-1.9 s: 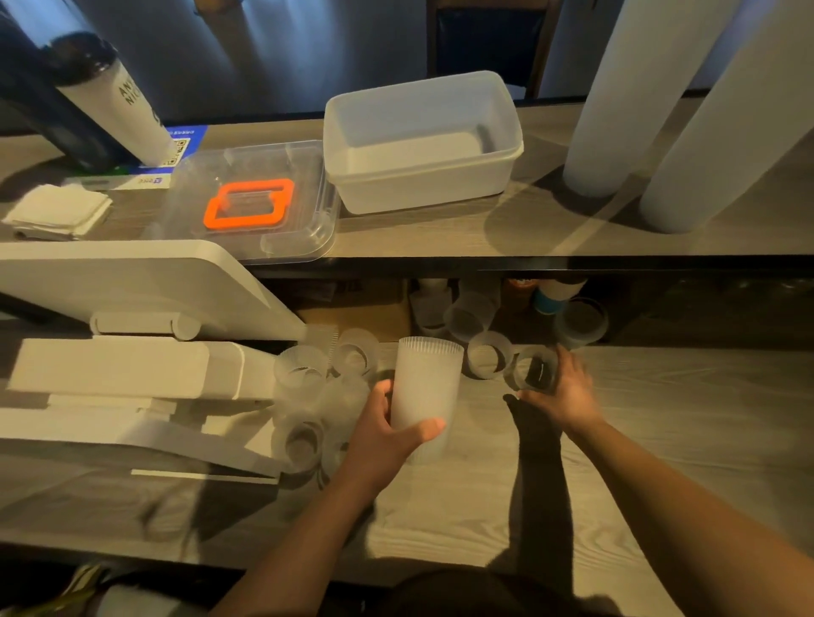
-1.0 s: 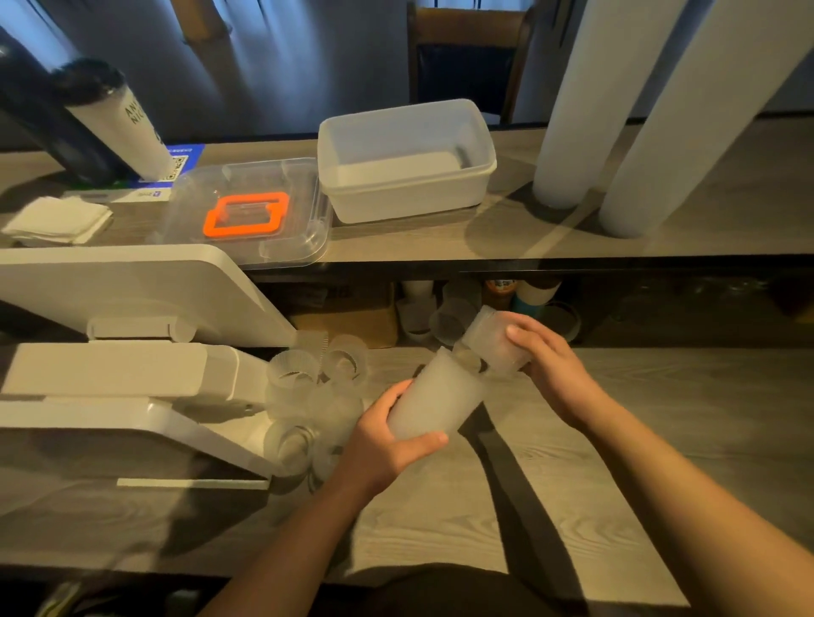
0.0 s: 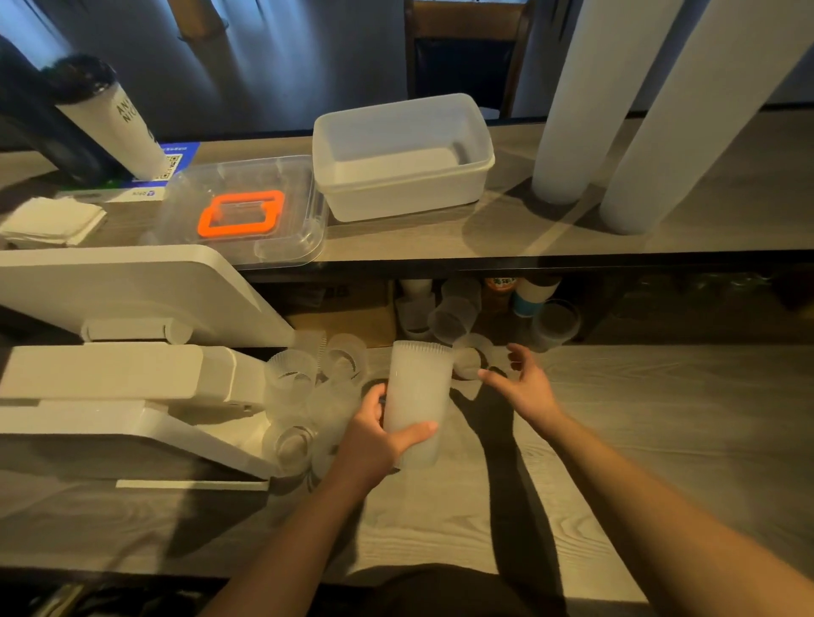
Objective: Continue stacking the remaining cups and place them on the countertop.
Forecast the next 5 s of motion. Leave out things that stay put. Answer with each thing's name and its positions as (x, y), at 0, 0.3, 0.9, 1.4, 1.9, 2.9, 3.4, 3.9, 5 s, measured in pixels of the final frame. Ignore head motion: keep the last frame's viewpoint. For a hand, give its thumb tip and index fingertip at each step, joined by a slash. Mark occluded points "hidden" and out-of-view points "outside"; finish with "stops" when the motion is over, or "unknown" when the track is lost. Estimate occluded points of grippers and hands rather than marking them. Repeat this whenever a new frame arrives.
stack of frosted ribbed cups: (417, 399) (418, 391) (398, 390) (400, 390) (417, 408) (415, 403) (396, 394) (387, 394) (408, 413)
frosted plastic cup: (452, 319) (452, 319) (445, 320) (449, 328) (458, 353) hidden hidden hidden hidden
frosted plastic cup: (472, 356) (472, 356) (472, 356) (472, 356) (472, 356) (472, 356) (471, 356) (454, 364) hidden
left hand: (433, 428)/(399, 386) (438, 417)/(392, 376) (414, 412)/(380, 377) (416, 422)/(375, 377) (427, 445)/(395, 382) (433, 411)/(401, 391) (411, 403)/(381, 384) (404, 405)/(371, 384) (425, 445)/(385, 396)
right hand: (476, 373)/(506, 346) (459, 355)/(486, 317) (456, 346)/(448, 334) (455, 329)/(467, 319) (469, 338)/(457, 329) (442, 336)/(429, 341) (458, 379)/(487, 333) (452, 351)/(462, 348) (427, 363)/(416, 355)

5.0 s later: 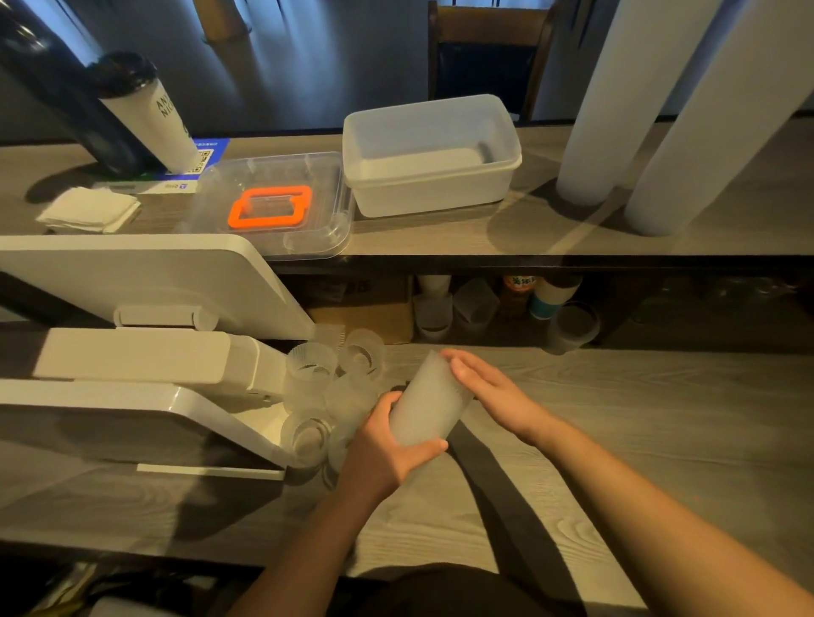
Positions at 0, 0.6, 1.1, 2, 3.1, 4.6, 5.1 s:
stack of frosted ribbed cups: (427, 407) (394, 394) (383, 388) (383, 388) (415, 385) (389, 396) (406, 418)
frosted plastic cup: (434, 314) (434, 314) (428, 306) (444, 360) (443, 329) hidden hidden
frosted plastic cup: hidden hidden hidden hidden hidden (465, 366) (449, 361)
left hand: (445, 439)/(405, 390) (414, 409)/(375, 384) (399, 407)/(368, 378) (401, 405)/(368, 377) (427, 426)/(388, 378) (407, 422)/(369, 386) (423, 464)/(382, 406)
right hand: (449, 358)/(437, 350) (428, 314)/(454, 317) (417, 317)/(428, 338) (435, 363)/(460, 337) (434, 333)/(437, 303) (467, 353)/(477, 344) (449, 357)/(457, 323)

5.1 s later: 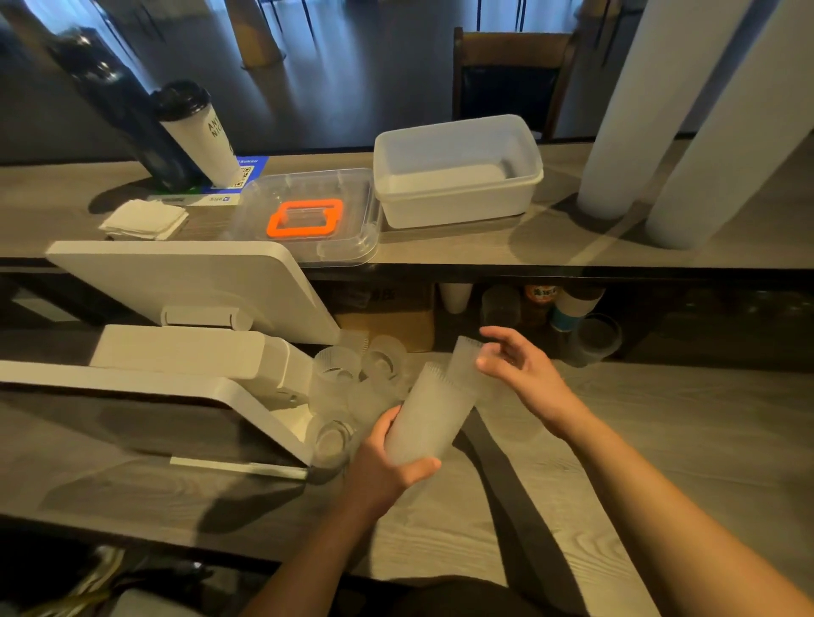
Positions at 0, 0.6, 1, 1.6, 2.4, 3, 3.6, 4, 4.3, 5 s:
stack of frosted ribbed cups: (427, 420) (404, 454) (364, 487) (309, 530) (295, 550) (322, 551) (315, 552) (302, 543) (301, 538) (307, 537)
frosted plastic cup: hidden hidden hidden (376, 444) (380, 452) (353, 473) hidden hidden hidden hidden
left hand: (443, 464)/(404, 409) (420, 505)/(384, 438) (388, 528)/(346, 466) (327, 585)/(302, 508) (302, 598)/(288, 522) (322, 610)/(310, 515) outside/(311, 513) (302, 601)/(296, 514) (301, 596)/(289, 513) (305, 593)/(295, 510)
right hand: (471, 361)/(478, 329) (420, 407)/(421, 371) (432, 409)/(444, 390) (351, 474)/(385, 423) (381, 447)/(389, 442) (347, 481)/(376, 439) (317, 496)/(336, 452) (365, 481)/(415, 429) (361, 493)/(398, 423) (395, 453)/(396, 449)

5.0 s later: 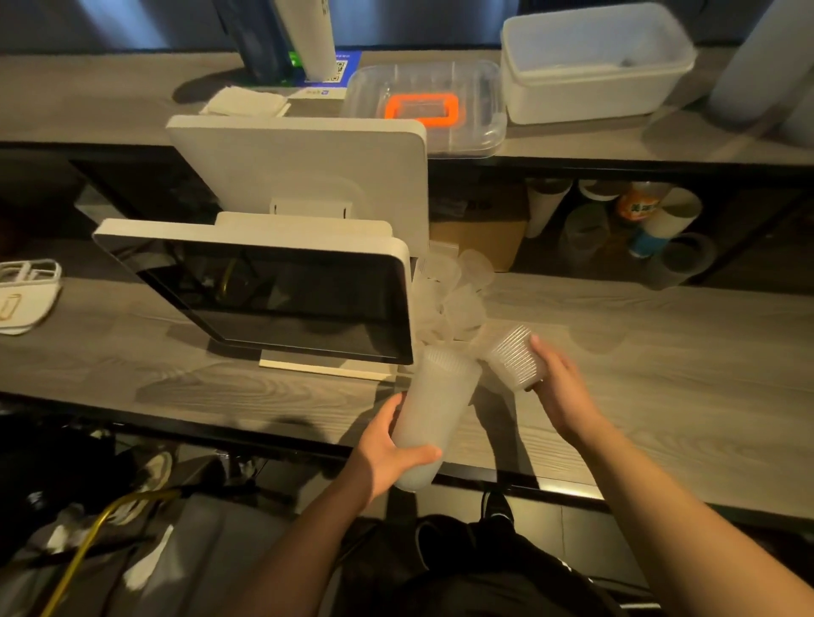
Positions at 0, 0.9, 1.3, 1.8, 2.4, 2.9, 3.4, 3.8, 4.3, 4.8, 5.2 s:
stack of frosted ribbed cups: (432, 415) (444, 420) (418, 429) (412, 430) (450, 414) (474, 400) (468, 395) (461, 386) (455, 376) (455, 369) (476, 354)
frosted plastic cup: (463, 309) (463, 309) (463, 309) (462, 309) (491, 317) (498, 312) hidden hidden hidden hidden hidden
frosted plastic cup: hidden hidden hidden hidden (438, 277) (438, 277) (438, 277) (438, 277) (435, 271) (480, 258) (500, 271)
left hand: (445, 455)/(410, 396) (460, 467)/(421, 405) (439, 478)/(389, 418) (433, 471)/(381, 417) (468, 459)/(423, 402) (492, 442)/(443, 384) (497, 432)/(452, 385) (496, 414)/(446, 380) (484, 401)/(422, 369) (483, 398)/(426, 361) (496, 401)/(445, 353)
right hand: (526, 338)/(510, 343) (479, 344)/(462, 337) (437, 362)/(461, 319) (419, 351)/(442, 311) (496, 314)/(498, 315) (498, 324)/(497, 297) (487, 296)/(481, 287) (454, 282)/(477, 248) (422, 290)/(440, 241) (476, 253)/(488, 239) (496, 274)/(502, 245)

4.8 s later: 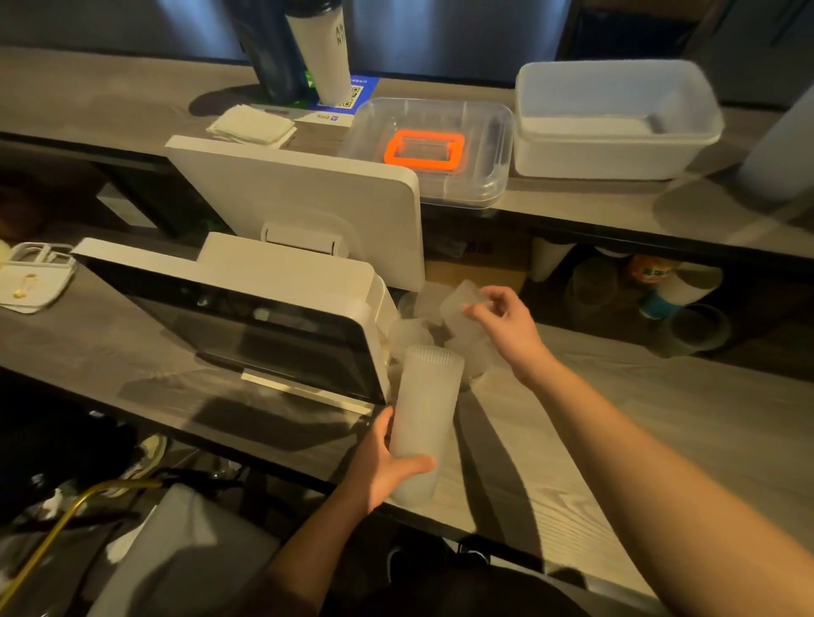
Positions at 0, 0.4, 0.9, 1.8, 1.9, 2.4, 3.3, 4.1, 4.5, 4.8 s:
stack of frosted ribbed cups: (424, 422) (447, 411) (437, 426) (424, 427) (424, 427) (429, 418) (457, 408) (440, 404) stops
frosted plastic cup: (466, 309) (479, 333) hidden hidden hidden hidden hidden hidden hidden hidden
frosted plastic cup: hidden hidden hidden (467, 346) (467, 347) (491, 359) (503, 336) hidden hidden hidden
frosted plastic cup: hidden hidden hidden hidden hidden hidden hidden (493, 362) (476, 368) (490, 371)
left hand: (443, 463)/(399, 407) (455, 470)/(419, 402) (452, 474)/(412, 408) (441, 465)/(399, 410) (439, 465)/(398, 410) (445, 458)/(403, 403) (456, 465)/(429, 396) (456, 446)/(410, 393) (453, 443)/(404, 390) (454, 448)/(410, 395)
right hand: (461, 305)/(478, 290) (471, 337)/(486, 303) (459, 354)/(459, 336) (449, 351)/(486, 329) (448, 353)/(479, 338) (481, 354)/(501, 350) (492, 340)/(510, 303) (484, 366)/(509, 334) (466, 395)/(483, 344) (480, 388)/(500, 350)

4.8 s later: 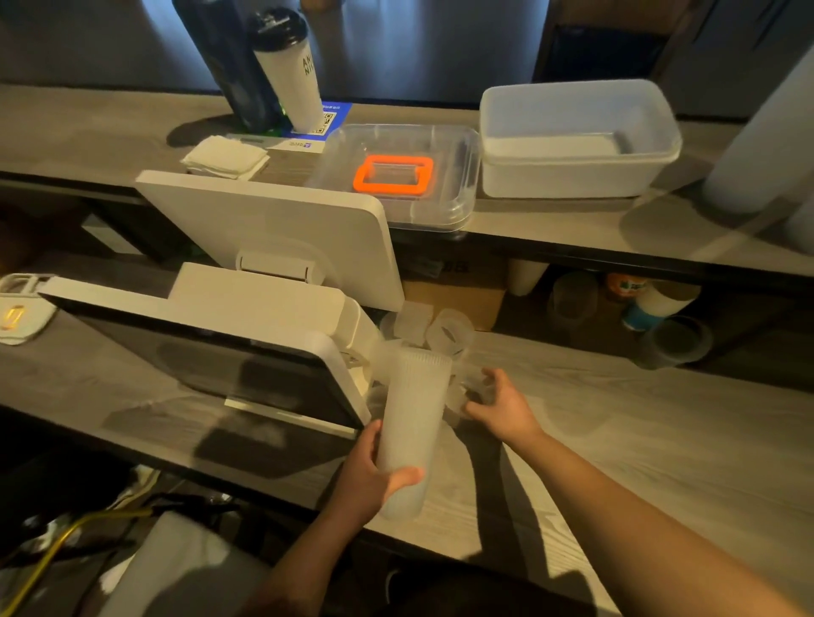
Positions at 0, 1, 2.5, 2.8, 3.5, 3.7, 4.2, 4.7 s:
stack of frosted ribbed cups: (413, 430) (452, 439) (415, 416) (413, 415) (426, 431) (438, 433) (439, 438) (425, 419)
frosted plastic cup: (471, 391) (499, 380) hidden hidden hidden hidden hidden hidden
frosted plastic cup: (450, 333) (450, 333) (451, 329) (462, 341) (511, 365) (509, 349) (469, 378) hidden
left hand: (429, 475)/(389, 419) (452, 506)/(422, 426) (430, 457)/(389, 413) (431, 454)/(387, 409) (443, 483)/(397, 420) (438, 495)/(402, 425) (441, 497)/(406, 426) (444, 472)/(402, 416)
right hand: (460, 408)/(481, 369) (491, 384)/(501, 348) (436, 338)/(477, 319) (446, 346)/(475, 335) (516, 360)/(520, 350) (512, 345)/(510, 329) (460, 369)/(461, 348) (485, 372)/(499, 348)

